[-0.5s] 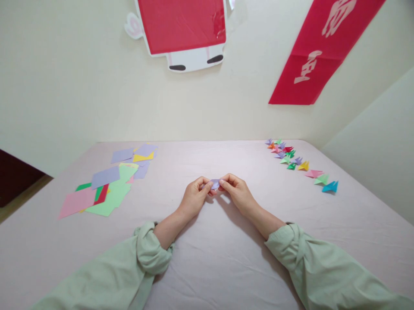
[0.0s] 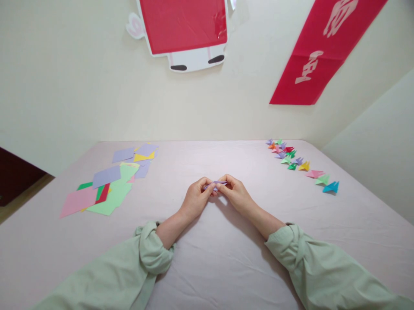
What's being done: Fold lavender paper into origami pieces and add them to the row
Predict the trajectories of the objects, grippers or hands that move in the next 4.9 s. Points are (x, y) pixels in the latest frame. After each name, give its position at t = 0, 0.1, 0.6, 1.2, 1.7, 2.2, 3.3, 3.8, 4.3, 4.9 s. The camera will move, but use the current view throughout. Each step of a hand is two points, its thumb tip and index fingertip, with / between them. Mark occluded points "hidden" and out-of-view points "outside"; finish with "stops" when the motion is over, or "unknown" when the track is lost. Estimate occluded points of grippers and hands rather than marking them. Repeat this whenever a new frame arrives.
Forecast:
folded lavender origami paper: (215, 185) (216, 185) (217, 185) (220, 178) (213, 182) (214, 184) (215, 180) (218, 185) stops
left hand: (216, 184)/(215, 189) (216, 185)/(216, 189) (216, 183)/(213, 190) (210, 176)/(211, 182) (213, 182)/(212, 185) (217, 187)/(214, 192) (215, 184)/(213, 189) (218, 189)/(215, 194) (216, 188)/(215, 190) (213, 185)/(213, 189)
right hand: (217, 183)/(218, 187) (216, 185)/(219, 187) (219, 179)/(221, 186) (225, 174)/(227, 182) (217, 183)/(219, 188) (218, 183)/(219, 187) (216, 185)/(219, 191) (219, 182)/(222, 189) (218, 184)/(219, 186) (220, 183)/(221, 185)

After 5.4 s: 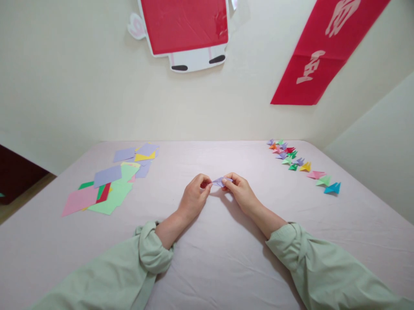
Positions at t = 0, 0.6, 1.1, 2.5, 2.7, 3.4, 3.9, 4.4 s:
right hand: (222, 180)/(223, 182) (221, 181)/(222, 184) (222, 181)/(223, 184) (221, 184)/(222, 181) (221, 183)/(223, 182) (221, 183)/(224, 191) (220, 185)/(221, 182) (218, 186)/(221, 191)

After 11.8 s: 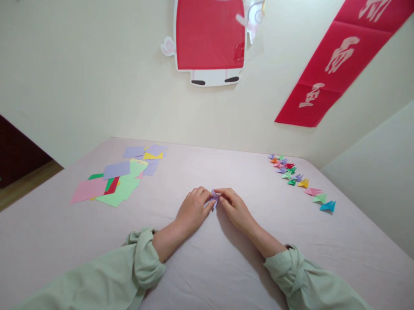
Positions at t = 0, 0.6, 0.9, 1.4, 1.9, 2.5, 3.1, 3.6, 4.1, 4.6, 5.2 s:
folded lavender origami paper: (215, 198) (211, 193) (211, 197) (212, 205) (214, 207) (212, 201) stops
left hand: (214, 201)/(213, 200) (212, 196)/(209, 202) (209, 195)/(209, 201) (205, 203)/(208, 204) (207, 208)/(210, 206) (210, 202)/(208, 205) (210, 201)/(208, 204) (209, 202)/(208, 204) (210, 204)/(214, 198) (210, 204)/(214, 199) (204, 203)/(215, 198)
right hand: (222, 198)/(215, 192) (219, 201)/(211, 190) (221, 203)/(211, 192) (220, 204)/(211, 204) (222, 207)/(213, 206) (217, 201)/(217, 205) (214, 197)/(216, 203) (214, 198)/(217, 202) (216, 199)/(215, 200) (218, 209)/(211, 206) (216, 216)/(208, 208)

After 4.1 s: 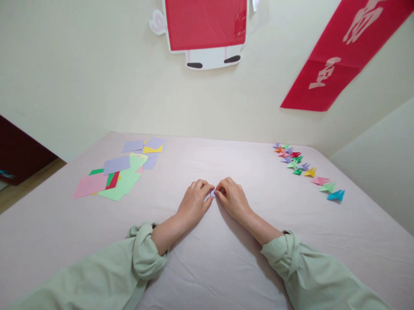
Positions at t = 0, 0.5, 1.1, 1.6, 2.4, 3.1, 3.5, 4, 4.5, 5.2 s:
left hand: (212, 196)/(216, 190) (211, 197)/(216, 192) (205, 196)/(216, 191) (208, 200)/(217, 196) (206, 210)/(214, 200) (206, 209)/(213, 200) (203, 210)/(213, 199) (204, 210)/(213, 201) (204, 208)/(213, 198) (205, 208)/(213, 203)
right hand: (218, 191)/(217, 193) (220, 201)/(213, 199) (218, 209)/(210, 200) (221, 208)/(211, 200) (224, 206)/(217, 198) (219, 199)/(211, 191) (222, 199)/(213, 191) (218, 196)/(211, 192) (224, 205)/(216, 198) (227, 205)/(218, 197)

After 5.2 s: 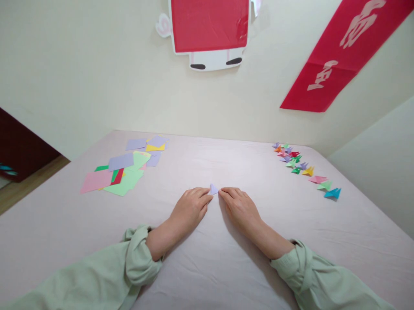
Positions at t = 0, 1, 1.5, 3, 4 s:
left hand: (206, 202)/(214, 197) (210, 191)/(213, 190) (211, 190)/(214, 188) stops
right hand: (227, 200)/(219, 193) (225, 191)/(220, 190) (221, 188)/(218, 188) (222, 189)/(221, 186) (221, 192)/(216, 189)

